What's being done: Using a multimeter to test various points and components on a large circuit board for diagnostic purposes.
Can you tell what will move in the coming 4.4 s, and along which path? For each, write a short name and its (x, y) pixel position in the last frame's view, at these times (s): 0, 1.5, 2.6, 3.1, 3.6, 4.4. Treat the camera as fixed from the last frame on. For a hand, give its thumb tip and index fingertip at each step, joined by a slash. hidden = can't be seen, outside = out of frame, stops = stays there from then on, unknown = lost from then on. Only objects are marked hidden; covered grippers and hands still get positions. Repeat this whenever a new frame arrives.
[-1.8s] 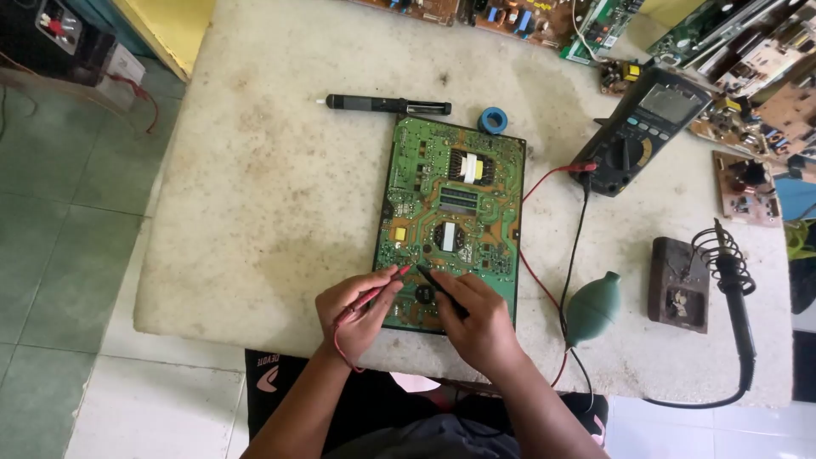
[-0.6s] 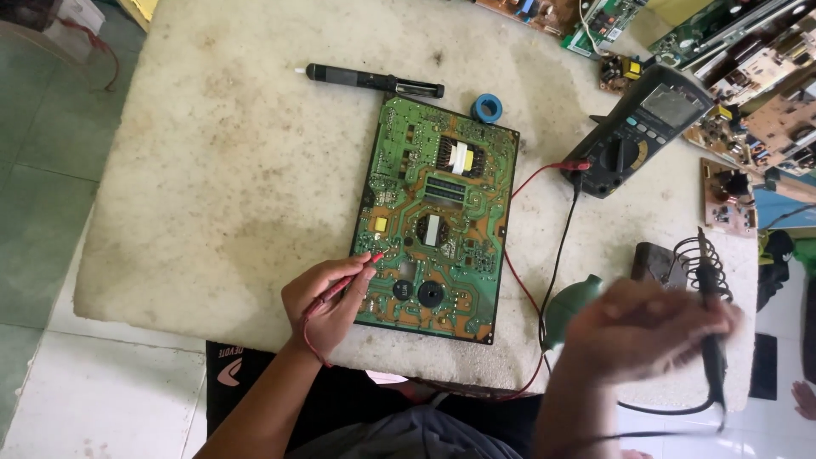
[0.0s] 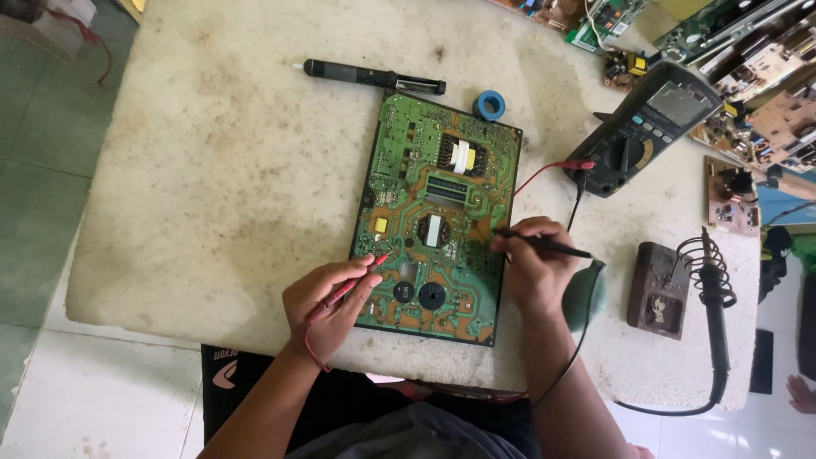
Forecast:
red multimeter probe: (352, 282) (419, 235) (374, 228) stops
black multimeter probe: (543, 244) (510, 282) (503, 284) stops
left hand: (380, 277)/(366, 272) (438, 240)/(438, 234) (393, 235)/(389, 227) stops
right hand: (506, 240)/(517, 235) (486, 273)/(496, 278) (482, 276)/(489, 282) stops

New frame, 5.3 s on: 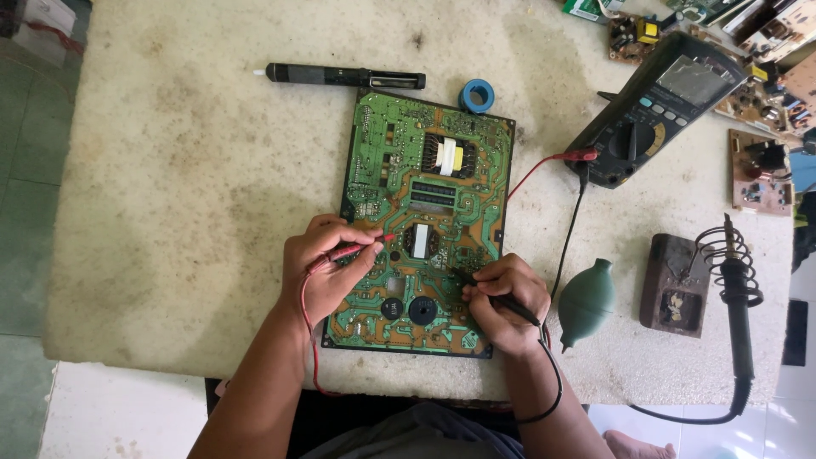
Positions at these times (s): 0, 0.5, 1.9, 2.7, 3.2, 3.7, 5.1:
red multimeter probe: (356, 249) (356, 248) (360, 292) stops
black multimeter probe: (497, 297) (498, 297) (478, 329) (475, 328) (475, 327) (508, 322) (529, 377)
left hand: (377, 247)/(371, 244) (378, 248)/(372, 244) (382, 292)/(374, 291) stops
right hand: (478, 287)/(481, 294) (478, 288)/(481, 295) (455, 328)/(473, 337) (451, 322)/(469, 336) (450, 322)/(469, 335) (482, 316)/(496, 327) (505, 364)/(523, 381)

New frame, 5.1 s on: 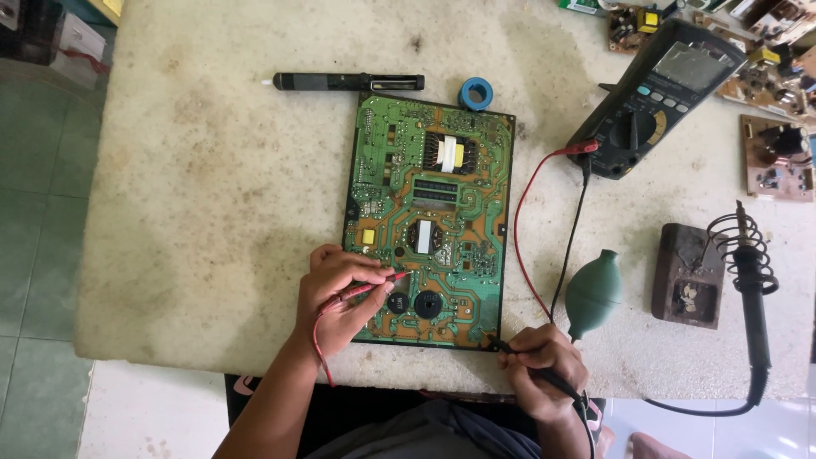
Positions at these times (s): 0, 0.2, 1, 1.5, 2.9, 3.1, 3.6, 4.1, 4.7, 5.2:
red multimeter probe: (369, 287) (369, 287) (370, 285) (371, 286) (322, 350) stops
left hand: (391, 285)/(383, 284) (393, 286)/(383, 285) (394, 285)/(383, 284) (392, 286)/(383, 287) (344, 348)/(336, 350) (348, 353)/(337, 356) stops
right hand: (512, 354)/(530, 370) (511, 354)/(531, 371) (511, 356)/(531, 372) (506, 355)/(530, 373) (505, 355)/(527, 373) (510, 358)/(528, 374) (507, 356)/(527, 373) (505, 355)/(526, 373) (505, 356)/(527, 375) (500, 358)/(511, 369)

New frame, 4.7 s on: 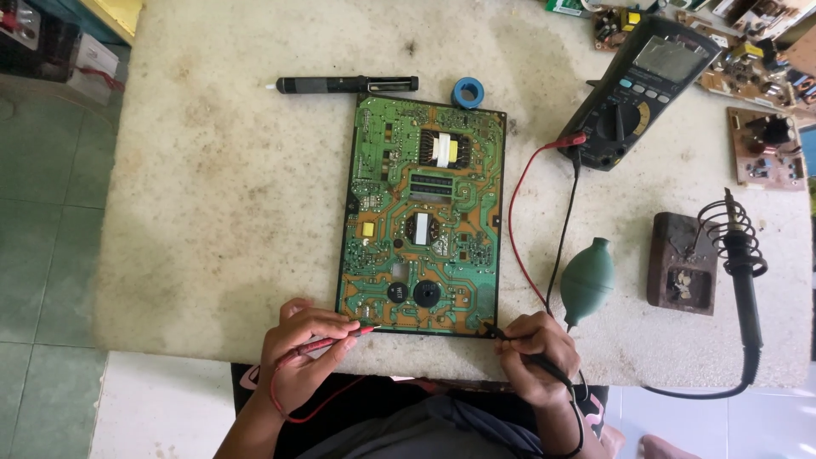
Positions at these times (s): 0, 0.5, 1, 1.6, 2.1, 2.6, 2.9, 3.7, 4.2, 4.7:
black multimeter probe: (532, 354) (516, 345) (474, 333) stops
left hand: (354, 339)/(346, 339) (352, 338)/(343, 340) (355, 339)/(344, 340) (355, 339)/(345, 341) (350, 333)/(342, 332) (339, 323)/(333, 325) stops
right hand: (503, 342)/(524, 358) (496, 340)/(506, 350) (452, 335)/(465, 339) stops

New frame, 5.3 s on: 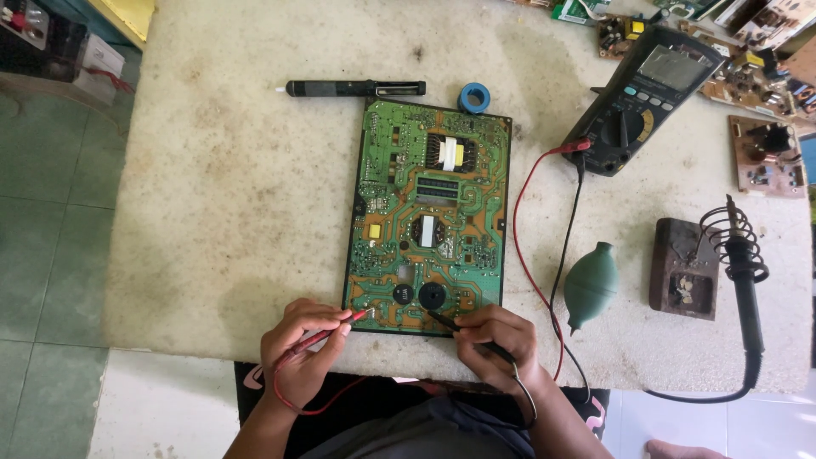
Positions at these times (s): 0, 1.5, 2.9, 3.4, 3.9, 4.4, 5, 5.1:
black multimeter probe: (474, 338) (427, 344) (426, 342) (426, 342) (427, 342) (428, 344) (453, 345) (457, 347)
right hand: (456, 337)/(467, 345) (410, 339)/(425, 351) (411, 337)/(423, 351) (410, 338)/(422, 352) (410, 339)/(423, 350) (410, 339)/(424, 352) (440, 344)/(447, 353) (444, 343)/(453, 354)

